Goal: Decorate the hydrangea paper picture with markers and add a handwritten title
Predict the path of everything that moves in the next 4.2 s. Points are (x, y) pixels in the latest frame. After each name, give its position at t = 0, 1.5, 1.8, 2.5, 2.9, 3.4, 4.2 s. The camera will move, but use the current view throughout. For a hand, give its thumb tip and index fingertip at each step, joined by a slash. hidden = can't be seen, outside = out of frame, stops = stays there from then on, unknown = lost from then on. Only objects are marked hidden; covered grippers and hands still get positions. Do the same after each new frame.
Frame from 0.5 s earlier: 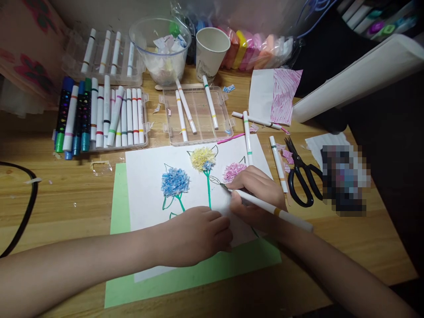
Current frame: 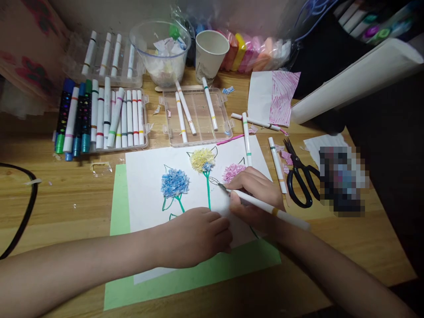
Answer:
white marker with yellow band and dark green tip: (265, 207) (217, 129) (218, 127) (218, 128) (217, 129) (260, 140) (254, 153)
right hand: (235, 192)/(230, 196) (191, 139)/(208, 142) (189, 136)/(206, 142) (190, 138)/(207, 142) (190, 140)/(206, 143) (227, 135)/(232, 141) (226, 145)/(236, 155)

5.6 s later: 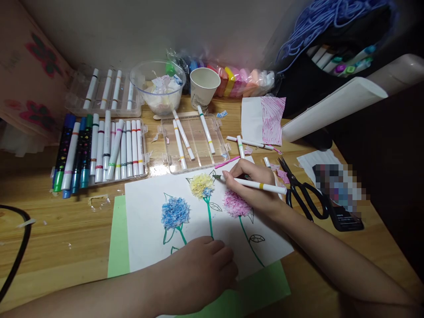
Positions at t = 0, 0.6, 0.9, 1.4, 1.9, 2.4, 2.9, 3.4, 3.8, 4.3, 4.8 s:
white marker with yellow band and dark green tip: (252, 185) (256, 185) (254, 185) (303, 188) (291, 201) (281, 200) (282, 201) (281, 200) (279, 200) (283, 199) (286, 201)
left hand: (236, 286)/(225, 280) (236, 287)/(226, 279) (236, 286)/(226, 279) (236, 283)/(230, 278) (239, 282)/(234, 283) stops
right hand: (225, 174)/(236, 184) (229, 174)/(240, 185) (227, 175)/(239, 186) (272, 169)/(270, 177) (268, 187)/(265, 183) (254, 189)/(258, 189) (254, 191)/(257, 192) (254, 190)/(256, 190) (252, 191)/(254, 190) (256, 190)/(259, 190) (256, 192)/(261, 193)

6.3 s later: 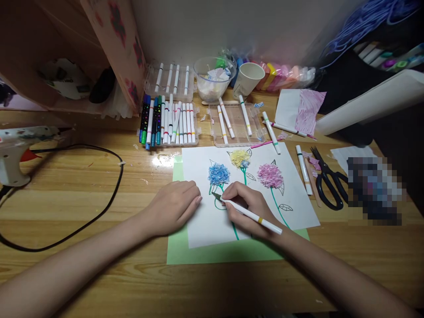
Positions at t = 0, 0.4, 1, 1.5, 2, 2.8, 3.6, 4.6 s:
white marker with yellow band and dark green tip: (248, 213) (245, 208) (250, 209) (253, 208) (269, 169) (238, 151) (241, 150) (255, 148)
right hand: (227, 205)/(227, 203) (227, 200)/(225, 197) (229, 201)/(228, 201) (231, 199)/(231, 198) (240, 161)/(244, 168) (217, 150)/(229, 158) (221, 150)/(231, 157) (228, 143)/(239, 155)

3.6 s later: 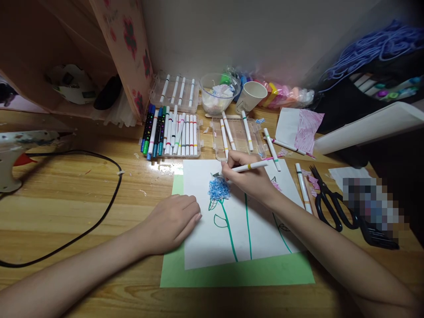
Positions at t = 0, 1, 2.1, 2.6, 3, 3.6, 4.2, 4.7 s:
white marker with yellow band and dark green tip: (244, 168) (259, 168) (264, 217) (259, 220) (260, 220) (256, 215) (243, 212) (229, 217)
white marker cap with dark green rim: hidden hidden hidden hidden hidden hidden (198, 207) (197, 216)
left hand: (200, 216)/(193, 223) (201, 216)/(194, 222) (201, 216)/(194, 222) (201, 216)/(194, 222) (201, 216)/(194, 222) (200, 217)/(192, 222) (205, 220)/(199, 215) (207, 234)/(201, 233)
right hand: (223, 166)/(233, 174) (231, 161)/(243, 173) (234, 212)/(252, 224) (231, 212)/(242, 226) (230, 215)/(241, 227) (234, 209)/(248, 225) (235, 226)/(229, 219) (224, 246)/(219, 236)

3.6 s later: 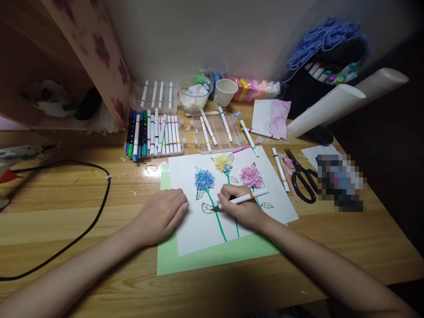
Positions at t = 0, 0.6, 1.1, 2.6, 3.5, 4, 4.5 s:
white marker with yellow band and dark green tip: (241, 200) (230, 201) (220, 209) (181, 154) stops
white marker with green band: (249, 138) (249, 138) (249, 138) (269, 144) (327, 202) (293, 199) (297, 197)
white marker cap with dark green rim: hidden (189, 202) (189, 211) (165, 162) stops
white marker cap with green rim: (256, 152) (256, 152) (256, 152) hidden (271, 205) (251, 229) (250, 228)
left hand: (187, 206)/(182, 213) (192, 209)/(187, 206) (194, 220)/(190, 221) (246, 166)/(243, 141) (297, 215)/(280, 223) (272, 239)/(264, 223) (268, 233)/(257, 223)
right hand: (218, 196)/(231, 207) (216, 207)/(211, 203) (208, 226)/(205, 220) (294, 151)/(285, 152) (310, 202)/(299, 210) (275, 196)/(276, 192) (277, 191)/(280, 190)

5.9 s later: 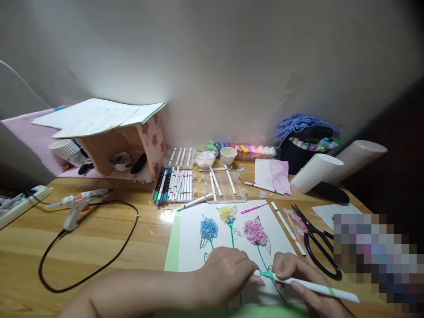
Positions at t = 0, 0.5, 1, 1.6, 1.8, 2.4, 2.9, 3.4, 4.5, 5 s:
white marker with green band: (310, 286) (250, 247) (201, 190) (198, 184) stops
white marker with purple band and light green tip: (180, 185) (180, 185) (182, 188) (362, 232) (331, 264) (309, 267) (312, 268) (311, 265) (305, 261) (306, 260)
white marker cap with green rim: (256, 274) (212, 243) (200, 205) (195, 194) stops
white marker cap with light green rim: hidden hidden hidden hidden (264, 278) (265, 284) (265, 289) stops
left hand: (266, 288)/(252, 275) (208, 249)/(202, 260) (176, 192)/(176, 193) (245, 268)/(236, 286) (267, 291)/(255, 289) (268, 294)/(260, 287) stops
right hand: (293, 279)/(286, 284) (226, 250)/(219, 254) (207, 192)/(197, 191) (303, 220)/(294, 213) (302, 251)/(300, 245) (283, 254)/(281, 252) (285, 255)/(283, 253) (286, 253)/(286, 252) (284, 250)/(279, 245) (285, 250)/(282, 246)

